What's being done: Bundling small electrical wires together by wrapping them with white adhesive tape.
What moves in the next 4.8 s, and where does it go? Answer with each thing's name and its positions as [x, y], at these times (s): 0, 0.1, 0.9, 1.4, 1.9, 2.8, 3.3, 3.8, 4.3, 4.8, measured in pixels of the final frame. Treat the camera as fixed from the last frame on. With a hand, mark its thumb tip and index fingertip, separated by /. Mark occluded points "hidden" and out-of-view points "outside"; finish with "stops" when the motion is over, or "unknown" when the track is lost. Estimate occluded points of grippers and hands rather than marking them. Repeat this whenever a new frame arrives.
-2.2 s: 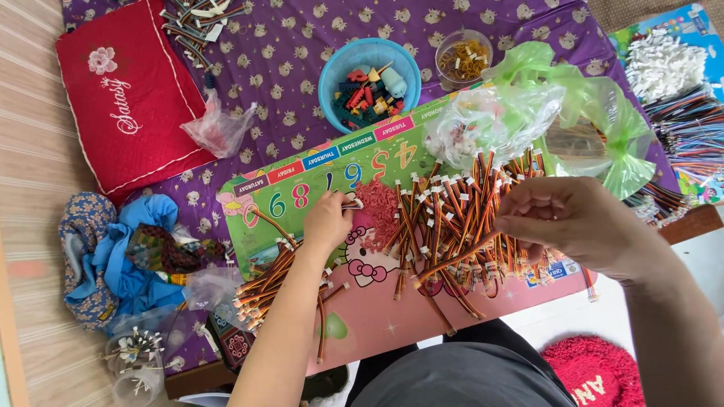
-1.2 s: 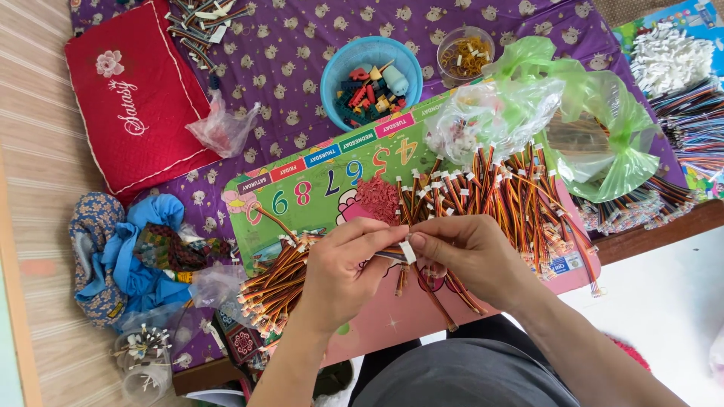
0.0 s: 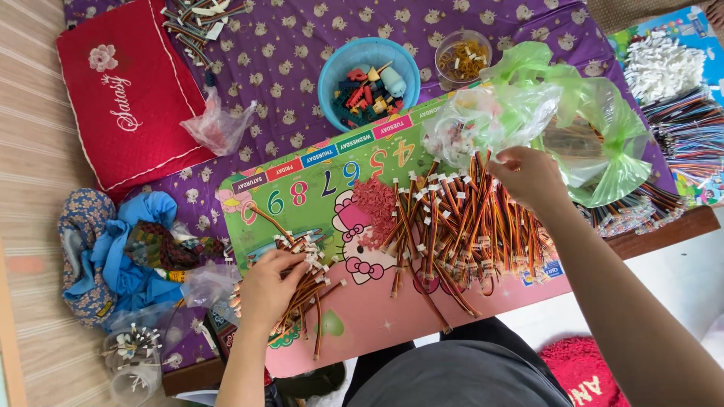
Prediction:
short dark wire bundle with wide white connector: [305, 261] [302, 242] [357, 204] [388, 243] [389, 251] [385, 264] [302, 260] [355, 198] [339, 205] [403, 236]
orange-red wire with white connector: hidden [480, 205] [380, 268] [369, 288] [358, 250] [352, 258] [275, 284] hidden hidden hidden
orange-red wire with white connector: hidden hidden hidden hidden hidden hidden hidden [484, 210] [486, 227] [380, 235]
left hand: [310, 264]/[307, 257] [317, 253]/[307, 234] [364, 220]/[368, 204] [388, 244]/[395, 226] [382, 250]/[394, 235] [384, 267]/[389, 249] [314, 264]/[302, 253] [351, 204]/[352, 197] [351, 216]/[342, 207] [399, 241]/[408, 223]
right hand: [487, 163]/[492, 160] [481, 168]/[489, 164] [410, 221]/[403, 223] [400, 236]/[392, 235] [398, 244]/[391, 234] [388, 259]/[372, 252] [485, 146]/[490, 139] [507, 162]/[500, 155] [524, 193]/[510, 187] [418, 232]/[413, 204]

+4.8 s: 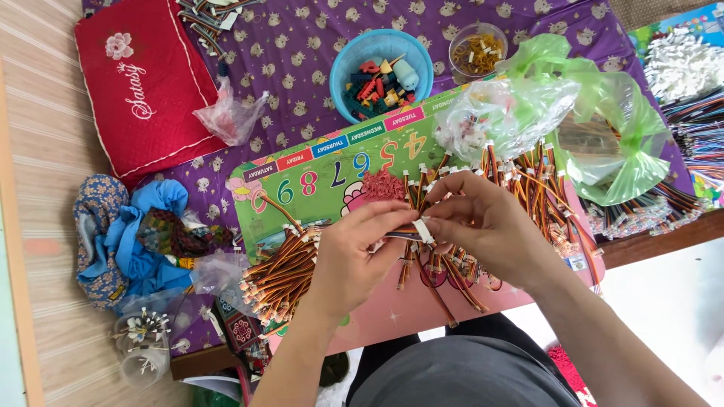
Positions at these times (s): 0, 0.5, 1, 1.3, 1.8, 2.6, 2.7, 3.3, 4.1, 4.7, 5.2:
short dark wire bundle with wide white connector: [414, 232] [410, 253] [398, 260] [399, 255] [316, 255] [364, 198] [360, 198] [366, 211] [400, 258] [400, 267] [398, 269]
orange-red wire with white connector: [390, 230] [374, 226] [359, 225] [363, 230] [285, 282] hidden hidden hidden hidden hidden hidden
orange-red wire with white connector: hidden hidden hidden hidden hidden [487, 213] [485, 218] [399, 233] [339, 220] [321, 240] [329, 231]
left hand: [410, 236]/[420, 218] [408, 241]/[419, 223] [400, 252]/[408, 231] [397, 257]/[403, 236] [321, 257]/[321, 249] [364, 205]/[354, 206] [359, 205]/[355, 207] [376, 227]/[376, 204] [394, 241]/[405, 230] [378, 248]/[393, 229] [383, 251]/[398, 232]
right hand: [429, 228]/[425, 200] [420, 234]/[406, 237] [413, 245]/[402, 246] [407, 248]/[396, 241] [480, 182]/[473, 178] [502, 191]/[478, 176] [508, 194]/[490, 193] [433, 221]/[428, 214] [403, 235]/[391, 228] [402, 244]/[389, 238] [403, 244]/[384, 241]

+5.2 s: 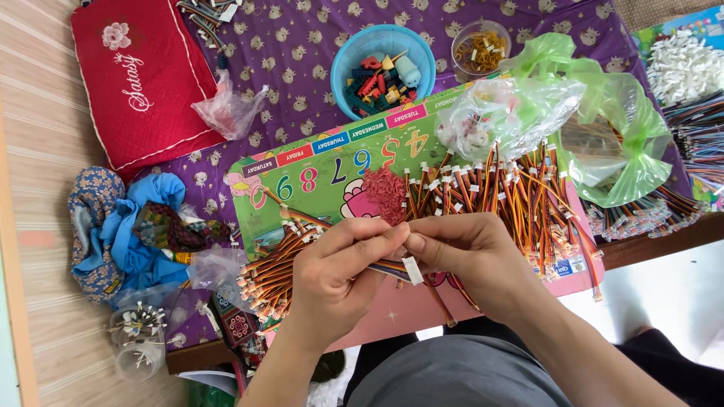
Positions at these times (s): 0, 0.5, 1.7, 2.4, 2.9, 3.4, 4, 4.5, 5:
short dark wire bundle with wide white connector: [404, 269] [389, 266] [310, 237] [368, 196] [402, 200] [443, 247] [417, 253] [389, 261] [323, 212]
orange-red wire with white connector: [334, 228] [341, 228] [281, 267] hidden hidden hidden hidden hidden hidden
orange-red wire with white connector: hidden hidden hidden [506, 203] [450, 204] [371, 217] [385, 239] [352, 258] hidden
orange-red wire with white connector: hidden hidden hidden hidden [451, 233] [434, 283] [416, 302] [398, 325] [382, 257]
left hand: [389, 250]/[405, 231] [392, 262]/[403, 234] [322, 242]/[311, 224] [362, 201]/[358, 203] [416, 214]/[416, 196] [434, 232]/[441, 212] [419, 268]/[430, 232] [393, 262]/[393, 246] [329, 219]/[323, 205]
right hand: [408, 243]/[389, 239] [404, 250]/[387, 251] [487, 142]/[489, 136] [511, 164]/[508, 168] [504, 192]/[486, 182] [452, 231]/[443, 236] [438, 245]/[425, 245] [404, 256]/[392, 255] [408, 262]/[396, 254]

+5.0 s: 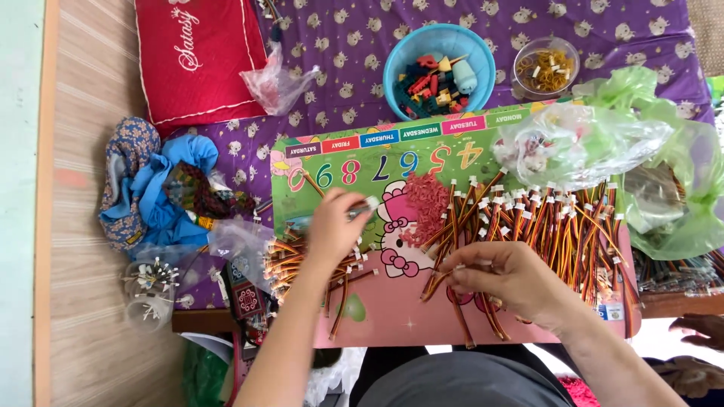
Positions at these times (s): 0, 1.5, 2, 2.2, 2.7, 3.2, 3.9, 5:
short dark wire bundle with wide white connector: [364, 207] [444, 270] [442, 264] [439, 267] [360, 216] [406, 172] [416, 157] [453, 222]
orange-red wire with white connector: [428, 268] [411, 255] [403, 253] [401, 256] hidden hidden hidden hidden
orange-red wire with white connector: hidden hidden hidden hidden hidden [521, 266] [483, 233] [466, 251]
left hand: [369, 215]/[366, 200] [451, 254]/[458, 244] [441, 266]/[447, 247] [439, 270]/[441, 255] [370, 226]/[363, 206] [411, 176]/[404, 172] [419, 165]/[421, 163] [454, 229]/[458, 220]
right hand: [455, 279]/[442, 268] [456, 252]/[444, 251] [448, 257]/[435, 250] [444, 266]/[428, 261] [518, 213]/[532, 198] [527, 228]/[520, 224] [532, 214]/[517, 208] [463, 223]/[454, 223]

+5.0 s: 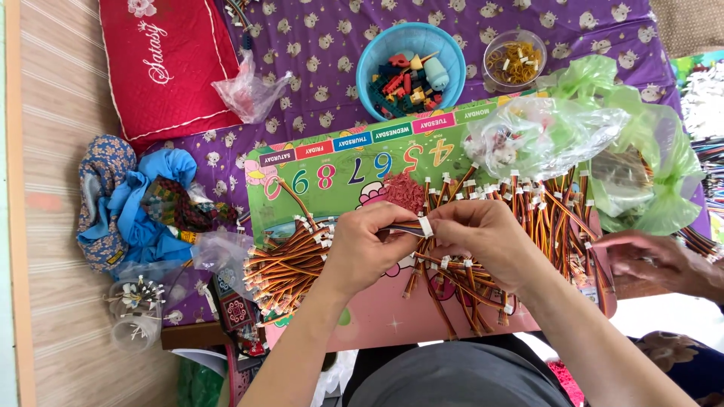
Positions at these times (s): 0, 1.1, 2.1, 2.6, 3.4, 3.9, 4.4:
short dark wire bundle with wide white connector: [416, 227] [409, 220] [419, 255] [418, 245] [320, 249] [365, 233] [386, 170]
orange-red wire with white connector: [433, 254] [429, 259] [366, 225] [389, 234] [290, 272] hidden hidden
left hand: [418, 234]/[421, 225] [415, 231]/[418, 225] [420, 242]/[428, 233] [430, 271]/[432, 231] [324, 248]/[325, 244] [367, 242]/[372, 242] [389, 177]/[384, 175]
right hand: [428, 226]/[420, 226] [419, 233]/[415, 229] [430, 236]/[417, 234] [436, 236]/[420, 234] [479, 222]/[466, 220] [472, 262]/[468, 262] [492, 221]/[476, 218]

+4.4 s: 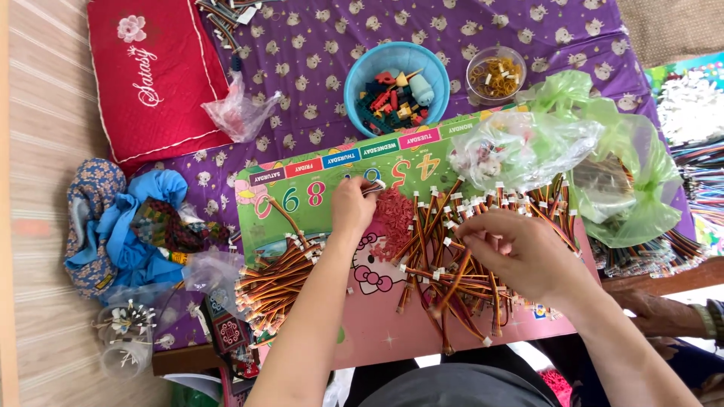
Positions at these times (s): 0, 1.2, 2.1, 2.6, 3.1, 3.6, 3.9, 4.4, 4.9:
short dark wire bundle with wide white connector: [373, 187] [391, 232] [397, 267] [395, 267] [376, 275] [365, 248] [373, 244] [400, 250] [396, 266]
orange-red wire with white connector: [457, 279] [378, 296] [364, 258] [359, 261] [341, 272] hidden hidden hidden hidden
orange-red wire with white connector: hidden hidden hidden hidden hidden hidden [440, 284] [445, 299] [446, 299]
left hand: [376, 193]/[371, 191] [404, 239]/[400, 225] [398, 261]/[406, 244] [405, 296]/[404, 243] [381, 278]/[381, 264] [365, 256]/[368, 248] [359, 243]/[359, 243] [398, 254]/[404, 245] [394, 277]/[403, 258]
right hand: [473, 236]/[459, 234] [408, 232]/[405, 234] [409, 249]/[402, 250] [415, 253]/[402, 250] [381, 270]/[370, 269] [403, 267]/[398, 260] [449, 237]/[443, 228] [410, 253]/[399, 247] [416, 262]/[404, 232]

